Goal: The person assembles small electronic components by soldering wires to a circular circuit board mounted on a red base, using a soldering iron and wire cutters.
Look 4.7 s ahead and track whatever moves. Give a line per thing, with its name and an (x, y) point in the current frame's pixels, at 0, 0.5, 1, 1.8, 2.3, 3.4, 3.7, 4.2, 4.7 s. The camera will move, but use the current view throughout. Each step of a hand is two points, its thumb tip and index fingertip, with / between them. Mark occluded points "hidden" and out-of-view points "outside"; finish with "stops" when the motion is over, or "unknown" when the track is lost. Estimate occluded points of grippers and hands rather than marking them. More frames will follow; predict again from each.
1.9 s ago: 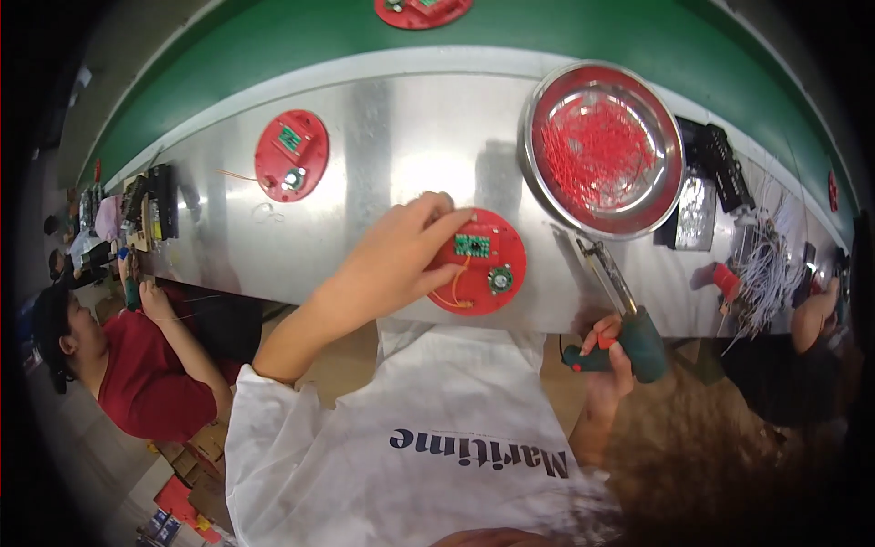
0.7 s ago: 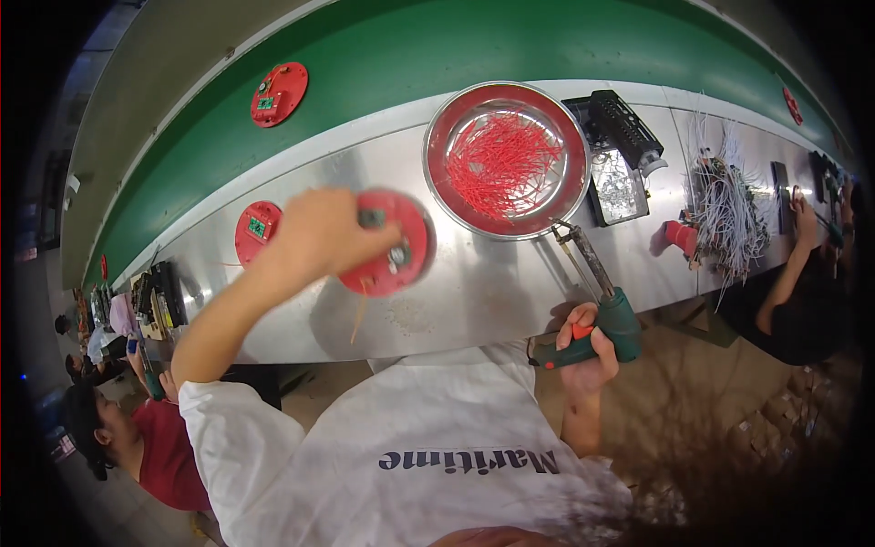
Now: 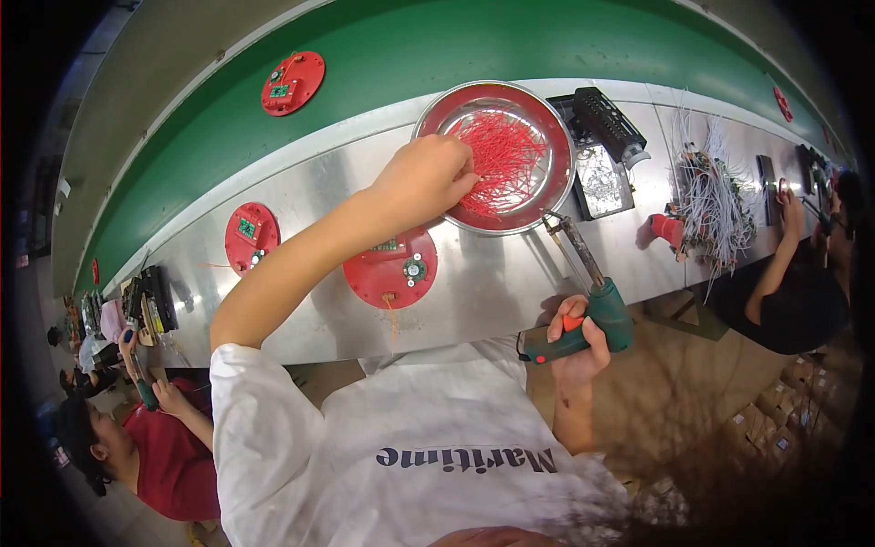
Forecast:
green soldering gun: (604, 310) (604, 307) (605, 306) (499, 286) (520, 275) (461, 284) (465, 279) (466, 276) (494, 282)
red round base with circuit board: (391, 263) (391, 263) (391, 263) (391, 263) (391, 263) (391, 263) (391, 263) (391, 263) (391, 297)
short red wire: hidden hidden (459, 178) (428, 317) (450, 323) (420, 334) (422, 324) (424, 322) (398, 303)
left hand: (470, 180)/(462, 177) (467, 193)/(460, 187) (467, 183)/(462, 180) (417, 325)/(415, 317) (380, 319)/(383, 297) (421, 343)/(420, 330) (421, 335)/(419, 325) (419, 334)/(421, 323) (397, 311)/(393, 302)
right hand: (590, 323)/(574, 312) (588, 321)/(574, 309) (587, 318)/(573, 307) (448, 318)/(459, 286) (467, 311)/(486, 276) (423, 320)/(430, 294) (428, 318)/(434, 292) (432, 314)/(436, 293) (463, 313)/(463, 300)

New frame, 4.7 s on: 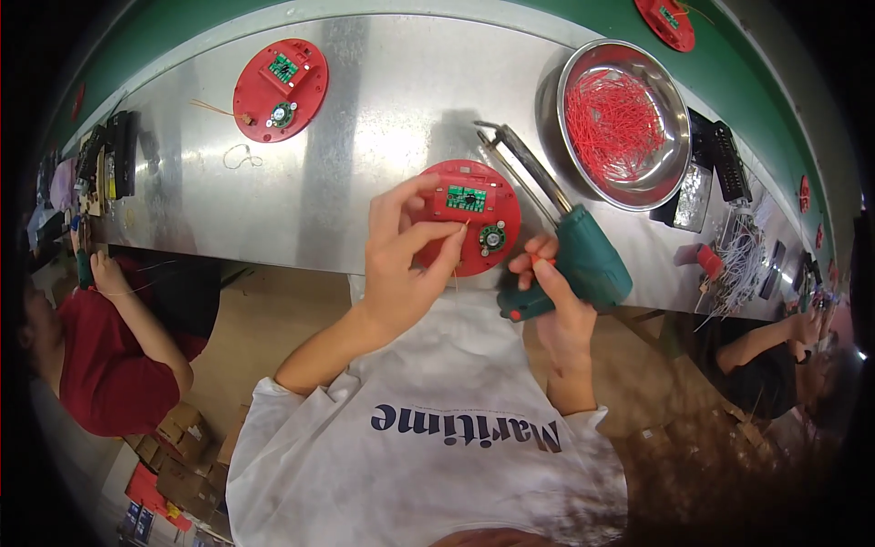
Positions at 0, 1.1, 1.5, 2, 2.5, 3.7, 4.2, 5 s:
green soldering gun: (584, 246) (583, 306) (613, 304) (625, 305) (628, 305) (630, 306) (633, 305) (596, 240)
red round base with circuit board: (462, 217) (464, 215) (463, 215) (468, 213) (474, 219) outside stops
short red wire: hidden hidden hidden hidden hidden hidden (596, 92) (509, 268)
left hand: (454, 234)/(457, 223) (459, 224)/(457, 222) (457, 224)/(454, 221) (455, 226)/(449, 222) (439, 227)/(461, 180) (567, 101)/(575, 93) (564, 102)/(575, 97) (479, 276)/(476, 264)
right hand: (539, 265)/(539, 249) (545, 316)/(555, 302) (576, 322)/(575, 304) (602, 319)/(594, 299) (606, 319)/(599, 296) (609, 315)/(601, 296) (610, 314)/(603, 295) (528, 260)/(553, 230)

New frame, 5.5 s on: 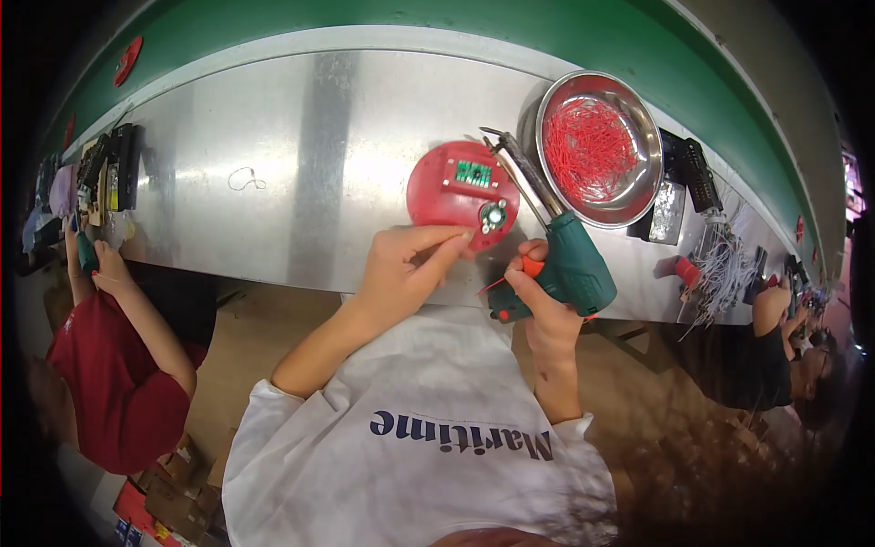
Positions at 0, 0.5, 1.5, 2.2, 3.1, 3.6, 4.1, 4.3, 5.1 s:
green soldering gun: (573, 256) (526, 260) (535, 243) (572, 280) (567, 317) (578, 319) (599, 319) (598, 319) (603, 314)
red round base with circuit board: (462, 196) (462, 196) (462, 196) (449, 235) (453, 234) (455, 232) (466, 229) (472, 226) (590, 11)
red round base with circuit board: (127, 60) (127, 60) (127, 60) (127, 60) (127, 60) (127, 60) (127, 60) (127, 60) outside
short red wire: (492, 284) (465, 285) (472, 276) (452, 238) (454, 234) (452, 234) (448, 237) (447, 236) hidden
left hand: (459, 243)/(470, 234) (456, 297)/(462, 290) (461, 289)/(463, 276) (450, 243)/(449, 238) (450, 242)/(447, 240) (448, 240)/(445, 241) (445, 245)/(440, 245) (444, 244)/(437, 245) outside/(224, 3)
right hand: (512, 273)/(534, 243) (473, 280)/(486, 245) (481, 271)/(494, 250) (532, 293)/(535, 279) (530, 334)/(537, 321) (540, 330)/(544, 313) (575, 333)/(568, 316) (573, 332)/(567, 315) (583, 322)/(577, 308)

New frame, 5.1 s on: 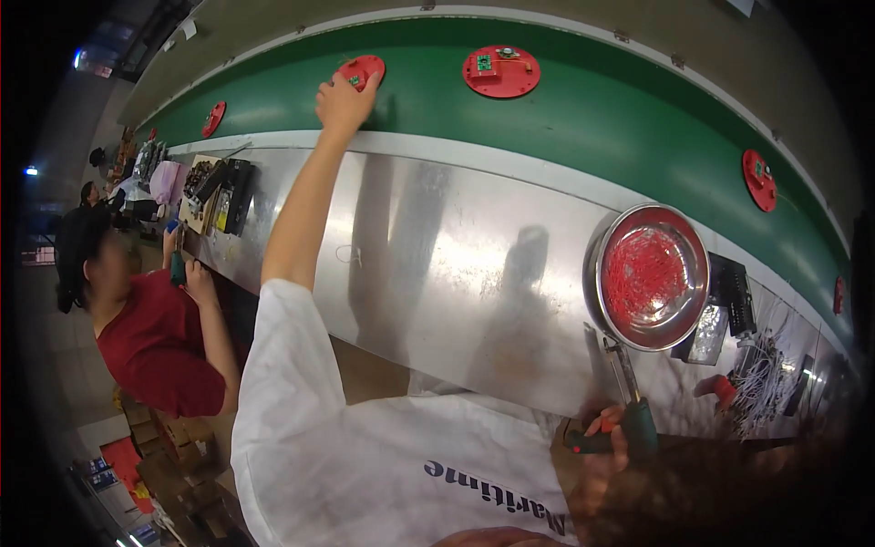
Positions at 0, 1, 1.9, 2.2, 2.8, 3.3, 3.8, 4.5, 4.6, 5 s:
green soldering gun: (636, 423) (645, 423) (645, 420) (613, 399) (634, 382) (579, 353) (583, 362) (582, 361) (584, 361) (602, 385)
red round base with circuit board: (360, 74) (516, 331) (516, 331) (516, 331) (516, 331) (516, 331) (516, 331) (516, 331) (516, 331) (509, 342)
short red wire: hidden hidden (623, 322) (553, 400) (558, 398) (522, 376) (524, 378) (526, 378) (527, 376) (506, 346)
left hand: (377, 78)/(340, 78) (617, 284)/(625, 281) (606, 324)/(615, 314) (540, 406)/(544, 400) (524, 353)/(517, 344) (508, 380)/(517, 370) (512, 386)/(520, 377) (515, 390)/(519, 381) (514, 386)/(520, 375) (500, 350)/(501, 346)
right hand: (615, 428)/(613, 415) (628, 429)/(621, 413) (626, 424)/(619, 413) (564, 407)/(581, 390) (574, 390)/(597, 372) (531, 371)/(549, 344) (531, 376)/(546, 365) (532, 376)/(547, 359) (534, 375)/(548, 359) (564, 398)/(568, 383)

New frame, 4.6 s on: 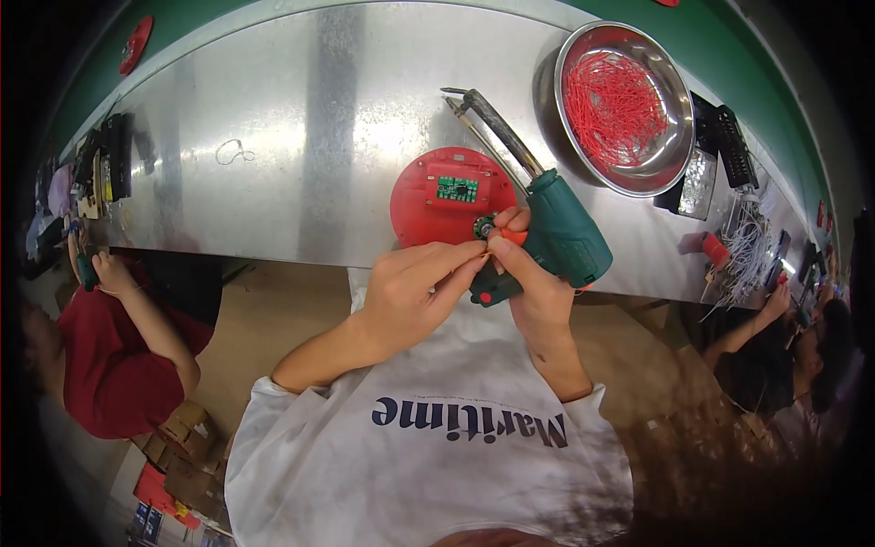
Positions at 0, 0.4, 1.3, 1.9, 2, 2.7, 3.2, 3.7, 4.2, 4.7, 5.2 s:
green soldering gun: (559, 219) (588, 248) (588, 292) (582, 307) (603, 309) (629, 299) (628, 295) (628, 291) (634, 290) (638, 294) (642, 292)
red round base with circuit board: (451, 205) (455, 207) (455, 205) (455, 204) (455, 204) (461, 205) (460, 204) outside stops
red round base with circuit board: (135, 44) (135, 44) (135, 44) (135, 44) (135, 44) (135, 44) (135, 44) outside (399, 67) (457, 182) (457, 182)
short red wire: (488, 248) (451, 213) (456, 206) (455, 207) (456, 208) (449, 210) (434, 209) hidden hidden hidden hidden
left hand: (474, 263)/(478, 247) (445, 220)/(445, 214) (450, 220)/(444, 218) (450, 219)/(444, 219) (450, 219)/(445, 219) (448, 220)/(441, 218) (425, 214)/(442, 170) outside (343, 92)/(398, 36) (572, 130)/(582, 117) (592, 112)/(586, 103)
right hand: (497, 245)/(512, 221) (542, 270)/(543, 249) (553, 303)/(554, 299) (546, 308)/(553, 294) (560, 315)/(564, 298) (605, 312)/(599, 282) (604, 306)/(599, 278) (606, 301)/(598, 283) (613, 301)/(606, 279) (617, 303)/(607, 284) (626, 300)/(611, 282)

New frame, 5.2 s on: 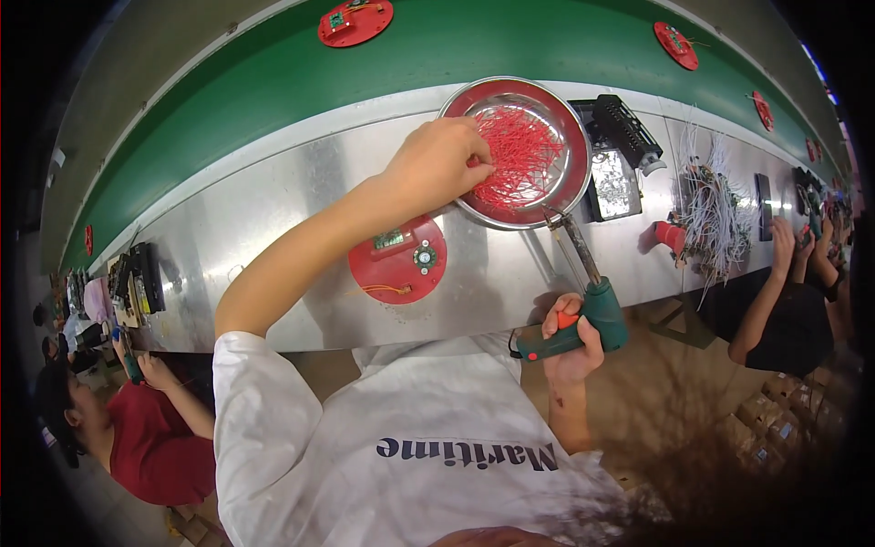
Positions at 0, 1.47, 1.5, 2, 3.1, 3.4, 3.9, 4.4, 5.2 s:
green soldering gun: (600, 308) (511, 262) (512, 263) (462, 271) (461, 271) (462, 272) (495, 275) (534, 321) (529, 331)
red round base with circuit board: (398, 257) (398, 257) (398, 257) (398, 257) (398, 257) (398, 257) (392, 285) stops
short red wire: (492, 167) (450, 318) (450, 318) (419, 312) (421, 317) (420, 315) (400, 291) (398, 282) (399, 282)
left hand: (487, 170)/(483, 164) (401, 294)/(399, 280) (399, 288)/(399, 274) (414, 321)/(417, 310) (414, 329)/(415, 319) (415, 327)/(416, 316) (396, 302)/(392, 293) (398, 292)/(392, 293) (398, 291)/(392, 292)
right hand: (584, 321)/(568, 309) (462, 301)/(475, 271) (462, 302)/(475, 271) (423, 308)/(429, 280) (427, 306)/(430, 287) (424, 309)/(431, 286) (463, 297)/(463, 287) (504, 344)/(503, 322) (499, 343)/(502, 335)

